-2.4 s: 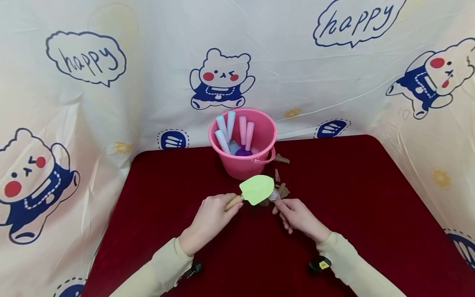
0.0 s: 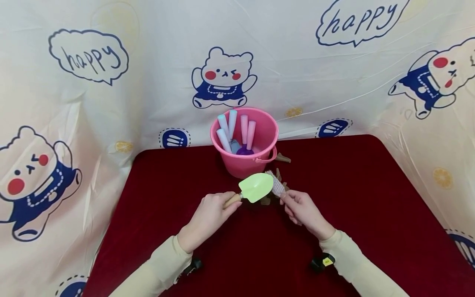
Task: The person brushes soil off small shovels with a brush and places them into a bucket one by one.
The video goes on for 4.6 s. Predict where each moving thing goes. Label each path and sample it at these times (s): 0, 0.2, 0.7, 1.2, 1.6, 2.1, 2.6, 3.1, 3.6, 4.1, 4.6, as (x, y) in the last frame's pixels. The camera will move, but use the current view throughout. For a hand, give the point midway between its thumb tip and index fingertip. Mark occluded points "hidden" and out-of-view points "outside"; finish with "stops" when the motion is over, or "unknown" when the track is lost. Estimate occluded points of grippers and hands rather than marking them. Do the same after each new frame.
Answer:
green shovel with wooden handle: (250, 190) (253, 190) (255, 187) (257, 188) (257, 188) (258, 189) (249, 180) (238, 135) (233, 144) (230, 144) (230, 146)
pale pink scrub brush: (280, 191) (277, 198) (276, 197) (278, 195) (278, 197) (285, 192) (294, 180) (299, 181) (298, 184) (297, 184) (294, 186)
left hand: (233, 205) (236, 203) (239, 201) (240, 203) (240, 202) (240, 203) (227, 192) (219, 147) (229, 142) (225, 141) (218, 149)
right hand: (274, 201) (270, 206) (268, 205) (270, 203) (271, 205) (279, 200) (290, 193) (296, 194) (294, 197) (292, 197) (289, 200)

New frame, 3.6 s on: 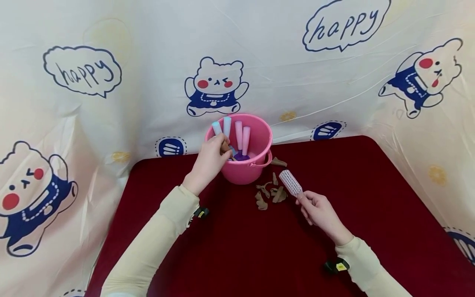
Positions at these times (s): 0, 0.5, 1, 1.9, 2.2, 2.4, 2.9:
pale pink scrub brush: (294, 187) (292, 187) (289, 190) (300, 191) (316, 191) stops
left hand: (223, 148) (219, 148) (213, 156) (212, 196) (210, 200) (209, 201) (208, 204)
right hand: (291, 200) (289, 201) (285, 204) (299, 207) (315, 205) (318, 205) (317, 209)

